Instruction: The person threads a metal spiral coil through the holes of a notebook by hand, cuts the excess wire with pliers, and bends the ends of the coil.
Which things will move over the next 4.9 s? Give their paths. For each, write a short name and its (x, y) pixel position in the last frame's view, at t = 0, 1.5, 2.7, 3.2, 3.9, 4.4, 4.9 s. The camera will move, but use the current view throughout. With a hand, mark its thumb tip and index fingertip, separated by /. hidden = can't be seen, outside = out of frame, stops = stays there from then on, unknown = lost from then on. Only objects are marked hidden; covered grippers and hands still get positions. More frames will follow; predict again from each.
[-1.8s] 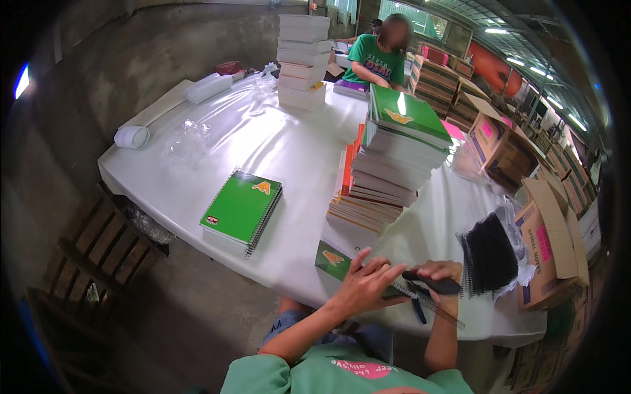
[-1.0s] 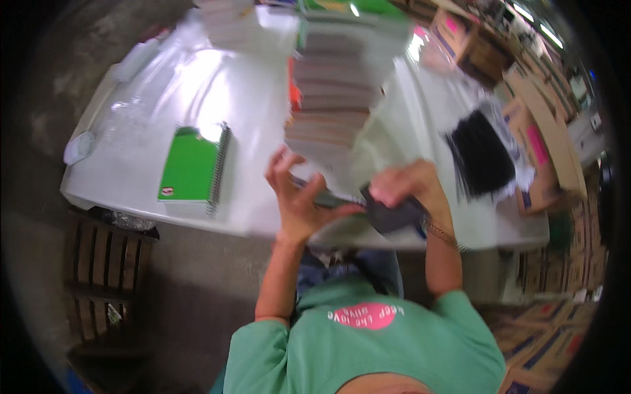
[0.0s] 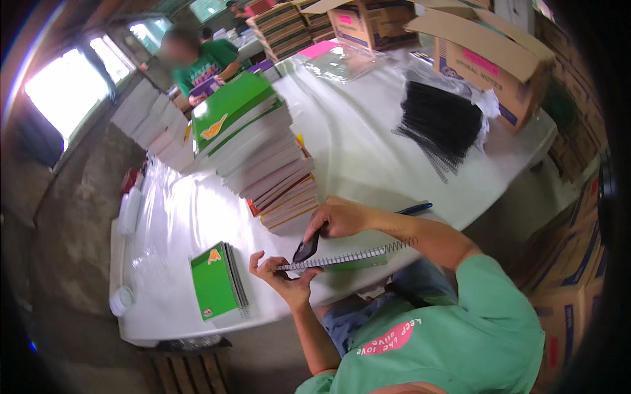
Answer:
green notebook: (335, 263) (322, 226) (349, 224) (342, 233) (257, 290) (221, 282) (220, 282)
black rubber pad: (309, 245) (395, 151) stops
blue-handled pliers: (411, 210) (406, 217) (392, 261) (407, 256) (410, 217) stops
black metal spiral coil: (343, 258) (314, 216) (358, 217) (346, 226) (227, 277) (201, 286) (201, 287)
left hand: (327, 270)/(276, 261) (304, 257)/(289, 251) (349, 251)/(344, 250) (330, 262)/(310, 262) (223, 339)/(217, 338) (212, 316)/(201, 313) (228, 315)/(206, 316)
right hand: (320, 242)/(304, 243) (403, 235)/(398, 216) (392, 270)/(373, 249) (404, 275)/(387, 250) (294, 248)/(286, 215) (226, 245)/(223, 235) (218, 241)/(220, 240)

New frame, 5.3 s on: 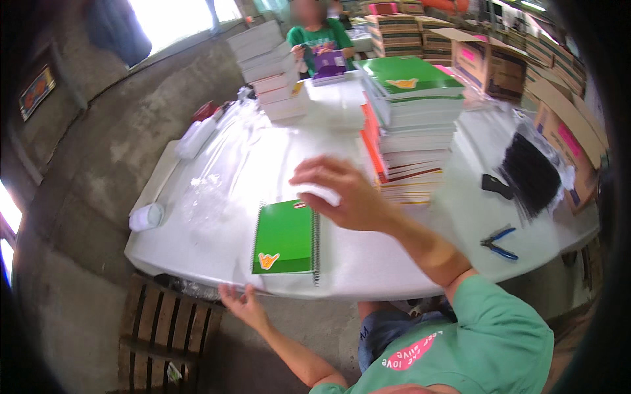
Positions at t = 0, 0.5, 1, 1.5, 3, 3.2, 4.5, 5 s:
green notebook: (409, 74) (418, 75) (443, 169) (429, 245) (428, 246) (427, 246) (431, 252) (433, 250)
black metal spiral coil: hidden hidden hidden hidden (493, 229) (486, 228) (491, 238) (495, 249)
left hand: (249, 285)/(223, 282) (302, 256)/(273, 250) (399, 150)/(388, 135) (432, 240)/(443, 225) (453, 243)/(448, 231) (455, 243)/(447, 235) (460, 246)/(442, 250) (462, 254)/(444, 251)
right hand: (315, 187)/(306, 169) (438, 77)/(442, 75) (482, 210)/(496, 192) (512, 180)/(514, 176) (484, 233)/(478, 220) (483, 229)/(476, 215) (490, 242)/(486, 228) (507, 197)/(504, 184)

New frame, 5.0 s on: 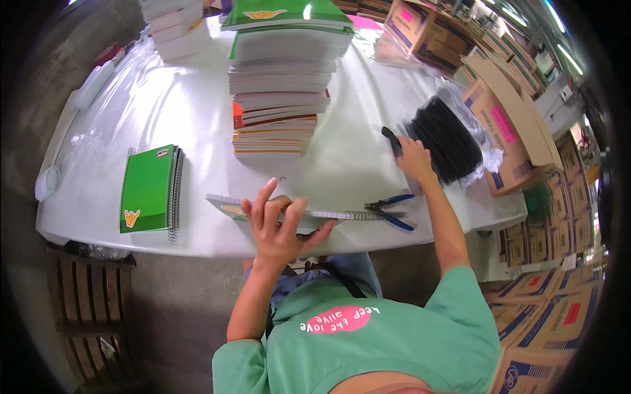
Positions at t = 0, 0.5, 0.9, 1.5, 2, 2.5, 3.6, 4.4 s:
green notebook: (284, 212) (281, 214) (277, 212) (283, 216) (293, 211) (295, 213) (295, 182) (312, 172)
black rubber pad: (393, 143) (358, 197) (334, 194) (361, 199) (336, 194) (304, 194) (380, 152) (380, 152)
blue-handled pliers: (387, 210) (387, 210) (387, 210) (387, 210) (387, 210) (387, 210) (387, 210) (341, 234)
black metal spiral coil: (370, 216) (369, 222) (362, 216) (348, 217) (342, 213) (320, 206) (294, 167) (327, 167)
left hand: (327, 217)/(299, 213) (334, 221)/(301, 215) (334, 218)/(298, 190) (298, 216)/(257, 200) (299, 207)/(249, 189) (291, 205)/(237, 181) (248, 199)/(241, 192) (302, 207)/(303, 196)
right hand: (401, 154)/(399, 140) (355, 214)/(343, 197) (340, 203)/(331, 199) (326, 198)/(314, 192) (317, 190)/(301, 179) (305, 184)/(281, 179) (383, 209)/(383, 181) (335, 248)/(331, 222)

